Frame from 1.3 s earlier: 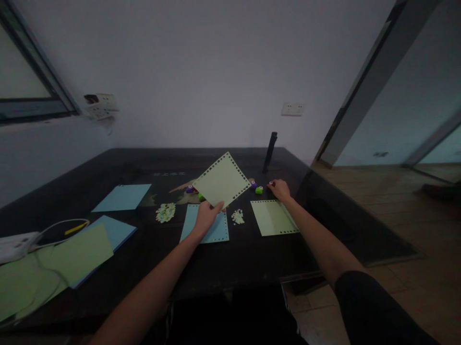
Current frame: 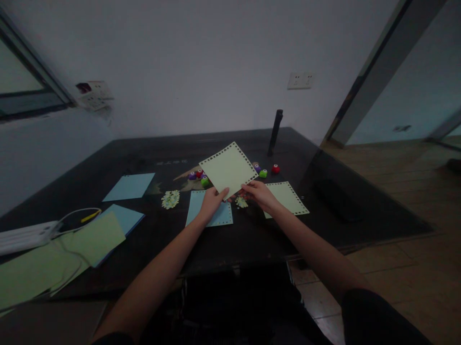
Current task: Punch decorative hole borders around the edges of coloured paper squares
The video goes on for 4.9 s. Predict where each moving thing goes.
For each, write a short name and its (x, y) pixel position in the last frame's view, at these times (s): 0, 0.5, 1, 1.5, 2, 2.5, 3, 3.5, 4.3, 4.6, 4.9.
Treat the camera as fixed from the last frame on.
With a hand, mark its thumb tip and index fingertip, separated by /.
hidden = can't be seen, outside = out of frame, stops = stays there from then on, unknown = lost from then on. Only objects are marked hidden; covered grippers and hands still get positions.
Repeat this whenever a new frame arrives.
green paper square with punched border: (230, 171) (231, 179) (230, 178) (228, 176) (229, 177) (236, 175) (248, 167) (247, 173) (226, 173) (229, 178) (232, 179)
left hand: (230, 189)/(230, 192) (215, 182)/(204, 170) (232, 194)/(233, 193) (232, 194)/(232, 198) (232, 194)/(232, 197) (233, 193)/(233, 196) (237, 201)/(240, 201) (232, 193)/(236, 191) (216, 178)/(212, 171) (218, 181)/(216, 176) (220, 182)/(220, 179)
right hand: (240, 185)/(243, 189) (239, 186)/(242, 190) (235, 191)/(238, 193) (232, 194)/(236, 195) (234, 193)/(236, 196) (238, 187)/(241, 190) (246, 179)/(246, 180) (248, 178)/(247, 178) (249, 179)/(247, 179) (248, 183)/(251, 182) (250, 181)/(253, 181)

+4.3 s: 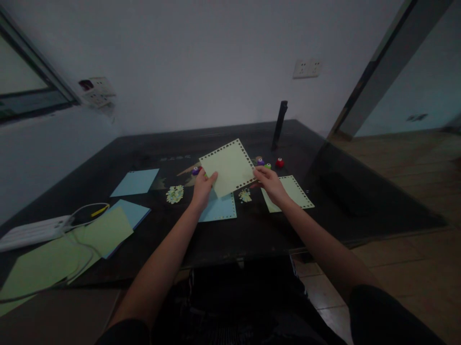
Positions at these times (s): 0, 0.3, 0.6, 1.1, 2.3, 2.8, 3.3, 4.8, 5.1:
green paper square with punched border: (229, 168) (232, 172) (235, 174) (245, 167) (284, 193) (284, 194) (283, 193) (287, 192) (287, 192)
left hand: (219, 173)/(215, 166) (221, 176)/(219, 171) (223, 176)/(223, 174) (229, 177)/(226, 174) (268, 195)/(267, 190) (269, 196)/(268, 192) (269, 196)/(268, 192) (209, 194)/(206, 181) (209, 196)/(206, 184)
right hand: (252, 173)/(250, 173) (252, 177)/(254, 176) (253, 176)/(256, 175) (267, 168)/(269, 168) (303, 194)/(300, 191) (304, 194)/(301, 192) (304, 194)/(300, 193) (226, 190)/(226, 182) (227, 189)/(225, 184)

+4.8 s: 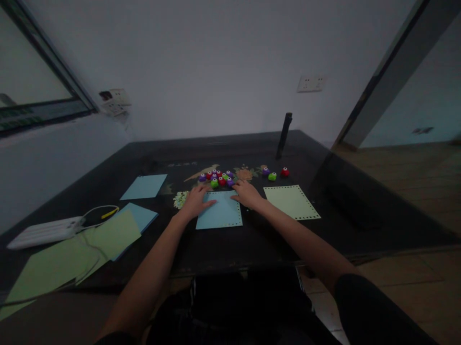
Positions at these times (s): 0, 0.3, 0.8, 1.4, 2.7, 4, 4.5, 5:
blue paper square with punched border: (220, 210) (220, 210) (220, 208) (231, 185) (240, 184) (255, 171) (263, 164) (262, 165)
purple mini craft punch: (202, 177) (202, 177) (202, 177) (202, 177) (202, 177) (200, 176) (222, 176) (238, 187)
left hand: (215, 200)/(212, 188) (215, 202)/(212, 191) (215, 201)/(212, 189) (215, 192)/(217, 195) (225, 196)/(226, 196) (204, 182)/(202, 178) (228, 179)/(226, 174) (240, 188)/(239, 182)
right hand: (232, 197)/(232, 190) (233, 197)/(231, 191) (233, 191)/(232, 189) (249, 172)/(251, 171) (250, 197)/(251, 198) (258, 189)/(259, 189) (262, 182)/(264, 183) (260, 183)/(263, 185)

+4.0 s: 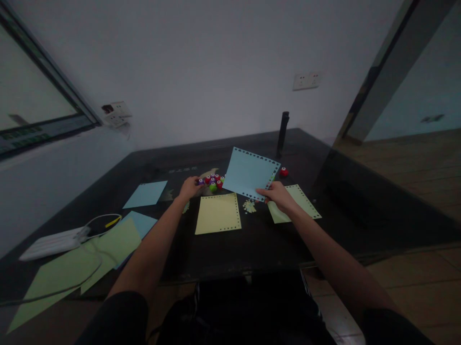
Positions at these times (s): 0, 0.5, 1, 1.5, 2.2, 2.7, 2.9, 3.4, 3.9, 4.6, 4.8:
blue paper square with punched border: (251, 173) (258, 166) (257, 167) (255, 168) (253, 170) (250, 174) stops
purple mini craft punch: (200, 181) (219, 180) (235, 190) (237, 191) (237, 191) (240, 195) stops
left hand: (204, 186)/(202, 183) (226, 182)/(224, 177) (237, 191)/(236, 185) (239, 193)/(237, 188) (240, 193)/(237, 189) (243, 196)/(242, 194) stops

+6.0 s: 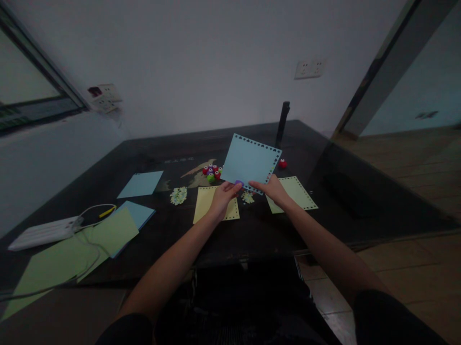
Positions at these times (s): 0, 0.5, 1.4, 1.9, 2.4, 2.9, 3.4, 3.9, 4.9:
blue paper square with punched border: (251, 163) (250, 163) (254, 165) (259, 167) (259, 167) (260, 168) (260, 170) (262, 166) (267, 162)
purple mini craft punch: (238, 184) (237, 184) (244, 186) (247, 188) (248, 189) (247, 188) (248, 188) (248, 189) (247, 194)
left hand: (242, 185)/(240, 183) (241, 184)/(240, 183) (247, 187)/(247, 184) (251, 189)/(251, 188) (251, 189)/(250, 189) (251, 189)/(251, 188) (251, 190)/(251, 188) (252, 191)/(251, 188) (251, 202)/(250, 182)
right hand: (250, 184)/(252, 179) (249, 183)/(251, 177) (255, 186)/(256, 181) (257, 187)/(259, 181) (258, 189)/(260, 181) (259, 188)/(260, 177) (259, 187)/(261, 177) (260, 186)/(262, 176) (264, 181)/(268, 169)

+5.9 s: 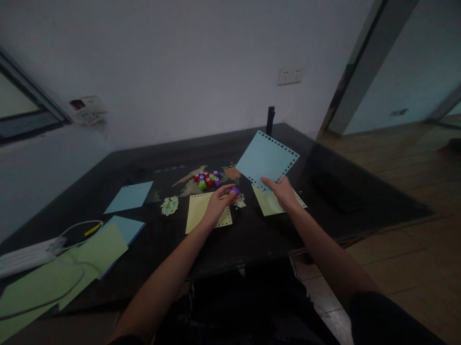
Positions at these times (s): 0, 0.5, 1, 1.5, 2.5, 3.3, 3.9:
blue paper square with punched border: (267, 160) (302, 157) (303, 156) (301, 156) (292, 161) (272, 179) (278, 191)
purple mini craft punch: (235, 192) (236, 183) (247, 172) (251, 170) hidden hidden (250, 173)
left hand: (236, 193)/(235, 186) (242, 186)/(241, 181) (250, 176)/(250, 172) (253, 176)/(251, 170) unknown
right hand: (262, 178)/(264, 172) (295, 173)/(298, 168) (299, 173)/(299, 170) (299, 173)/(299, 171) (292, 177)/(292, 174) (288, 180)/(289, 176) (295, 186)/(294, 178)

